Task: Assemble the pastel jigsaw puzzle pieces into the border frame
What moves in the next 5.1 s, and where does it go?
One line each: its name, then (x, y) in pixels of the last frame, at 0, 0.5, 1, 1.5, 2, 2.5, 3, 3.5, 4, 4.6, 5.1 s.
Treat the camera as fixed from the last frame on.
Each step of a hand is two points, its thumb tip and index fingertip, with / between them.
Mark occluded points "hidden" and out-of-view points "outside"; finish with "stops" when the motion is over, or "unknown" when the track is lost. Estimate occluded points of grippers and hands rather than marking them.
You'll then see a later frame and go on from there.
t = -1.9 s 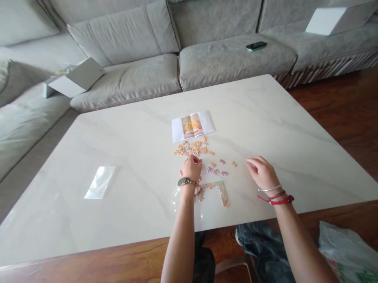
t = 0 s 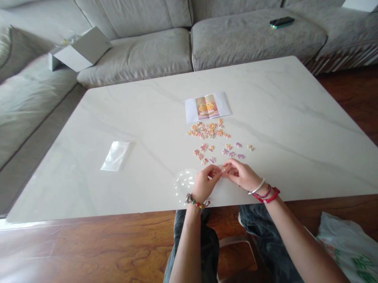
left hand: (222, 174)/(222, 172) (216, 176)/(217, 176) (195, 164)/(197, 163) (198, 153)/(199, 152) (191, 154)/(193, 152) (187, 157)/(189, 155) (192, 157)/(194, 154) (197, 164)/(199, 162) (195, 168)/(198, 165) (189, 156)/(192, 154) (200, 158)/(200, 157)
right hand: (226, 175)/(223, 168) (219, 179)/(216, 174) (249, 148)/(248, 148) (244, 147)/(240, 150) (230, 149)/(229, 151) (230, 150)/(231, 151) (240, 155)/(238, 156) (245, 166)/(243, 168) (245, 168)/(244, 170) (241, 147)/(239, 149) (240, 146)/(238, 147)

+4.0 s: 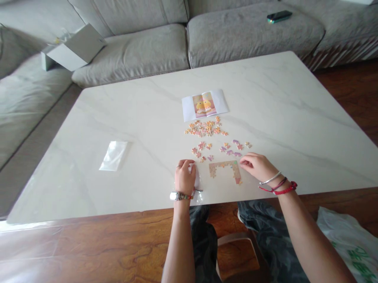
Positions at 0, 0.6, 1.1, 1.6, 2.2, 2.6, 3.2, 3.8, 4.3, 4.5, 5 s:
left hand: (193, 166)/(196, 163) (187, 155)/(189, 152) (198, 156)/(198, 155) (194, 155)/(193, 155) (187, 153)/(189, 151) (187, 151)/(190, 150) (187, 147)/(189, 145) (207, 139)/(203, 136) (208, 137)/(206, 137) (211, 136)/(206, 136) (213, 142)/(209, 140)
right hand: (243, 165)/(241, 167) (238, 144)/(236, 146) (238, 143)/(235, 144) (238, 144)/(235, 145) (247, 141)/(244, 142) (248, 142)/(244, 142) (242, 139)/(240, 139) (239, 133)/(236, 134) (241, 133)/(237, 134) (241, 133)/(237, 134) (238, 138)/(235, 138)

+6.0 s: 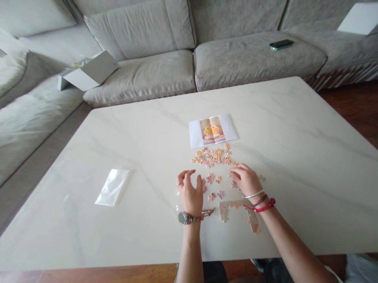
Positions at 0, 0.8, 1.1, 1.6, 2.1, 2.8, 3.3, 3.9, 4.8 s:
left hand: (199, 177)/(196, 172) (179, 188)/(180, 185) (193, 188)/(195, 182) (203, 184)/(203, 179) (200, 183)/(200, 177) (194, 192)/(196, 186) (207, 200)/(208, 193) (211, 199)/(210, 196) (204, 184)/(202, 183)
right hand: (235, 174)/(229, 174) (237, 177)/(234, 175) (239, 180)/(235, 179) (270, 173)/(266, 172) (259, 184)/(256, 180) (259, 188)/(254, 187) (263, 188)/(259, 188) (262, 184)/(260, 183) (263, 183)/(259, 182)

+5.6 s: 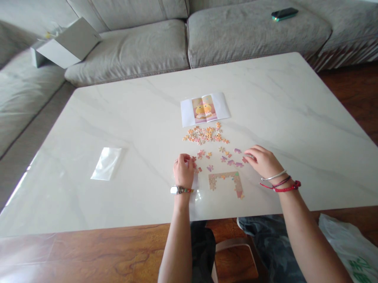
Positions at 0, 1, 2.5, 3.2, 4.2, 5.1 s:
pink-orange puzzle piece: hidden hidden (197, 158) (215, 166) (219, 165) hidden
left hand: (190, 160)/(190, 159) (185, 160)/(183, 157) (202, 156)/(200, 155) (213, 170)/(212, 167) (195, 165)/(194, 160) (196, 166)/(196, 162)
right hand: (247, 157)/(245, 157) (248, 157)/(243, 157) (251, 155)/(247, 155) (222, 173)/(218, 164) (222, 167)/(219, 164) (225, 166)/(222, 167)

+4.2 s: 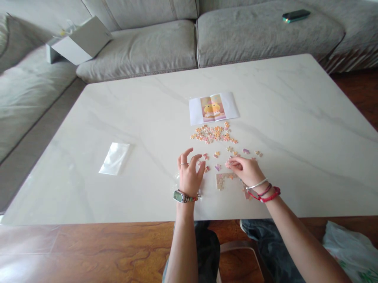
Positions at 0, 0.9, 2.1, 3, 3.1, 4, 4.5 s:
pink-orange puzzle piece: (227, 164) hidden (252, 196) (252, 191) (254, 195) (251, 192) (252, 198)
left hand: (203, 164)/(203, 158) (204, 165)/(204, 160) (237, 196)/(254, 192) (234, 199)/(253, 191) (234, 199)/(253, 192) (233, 193)/(247, 185) (232, 194)/(246, 182)
right hand: (230, 166)/(228, 164) (233, 166)/(230, 167) (250, 200)/(253, 199) (252, 196)/(252, 191) (256, 201)/(255, 197) (252, 197)/(253, 190) (252, 202)/(253, 198)

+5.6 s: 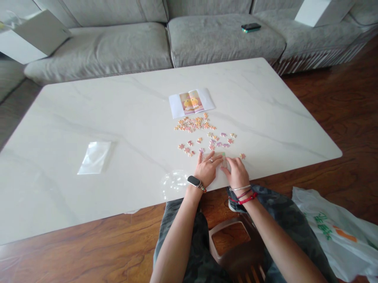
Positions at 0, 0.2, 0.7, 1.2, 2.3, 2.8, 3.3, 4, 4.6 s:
pink puzzle piece: (193, 153) (193, 153) (193, 153) (193, 153) (203, 160) (224, 169) stops
left hand: (214, 167)/(225, 161) (215, 168)/(225, 160) (216, 167)/(225, 160) (218, 159)/(216, 152) (203, 160)/(203, 157) (226, 171)/(219, 164) (217, 166)/(216, 162) (225, 167)/(226, 168) (223, 167)/(226, 166)
right hand: (224, 167)/(225, 161) (226, 166)/(222, 162) (224, 163)/(222, 160) (224, 161)/(220, 158) (228, 156)/(225, 154) (228, 171)/(225, 169) stops

